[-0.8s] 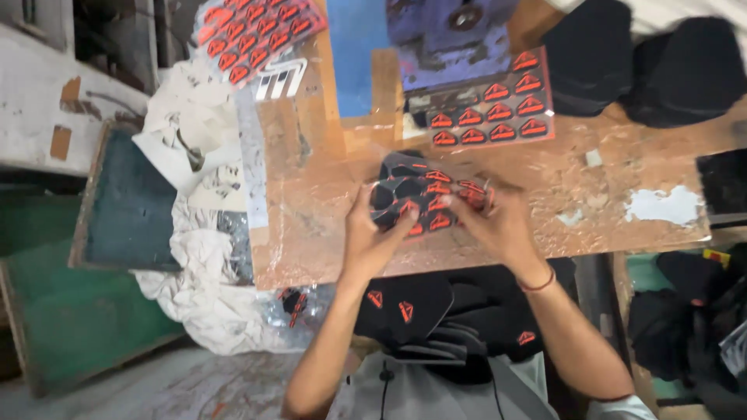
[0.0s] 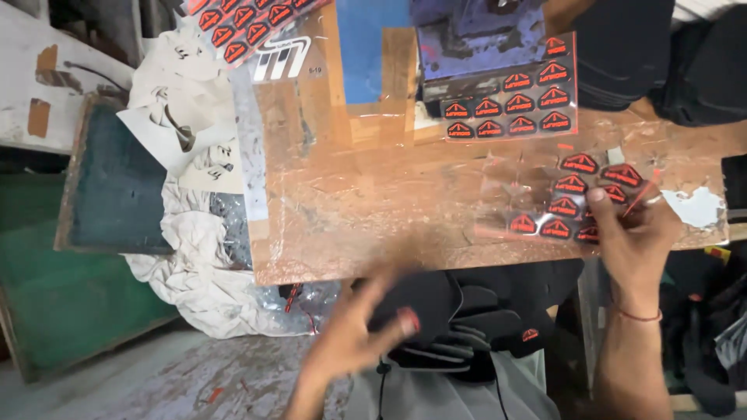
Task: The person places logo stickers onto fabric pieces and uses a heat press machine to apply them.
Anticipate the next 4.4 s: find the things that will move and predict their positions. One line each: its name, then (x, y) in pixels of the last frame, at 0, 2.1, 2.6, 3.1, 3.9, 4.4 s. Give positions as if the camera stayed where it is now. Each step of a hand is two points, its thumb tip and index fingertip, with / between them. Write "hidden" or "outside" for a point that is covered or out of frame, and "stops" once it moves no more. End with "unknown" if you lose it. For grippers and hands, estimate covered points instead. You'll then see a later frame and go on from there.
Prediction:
partly used clear sheet of red logo stickers: (568, 198) (625, 215) stops
fuller clear sheet of red logo stickers: (511, 96) (323, 251) (317, 272) (313, 219) (337, 173) (337, 173)
black fabric piece: hidden (287, 279) (279, 272) (255, 219) (295, 179) (295, 179)
black fabric piece: hidden hidden hidden (631, 65) (462, 108) (462, 108)
left hand: (412, 322)/(398, 266) (306, 280)/(293, 271) (290, 281)/(292, 281) (274, 245)/(269, 226) (447, 158)/(436, 108) (449, 159)/(438, 112)

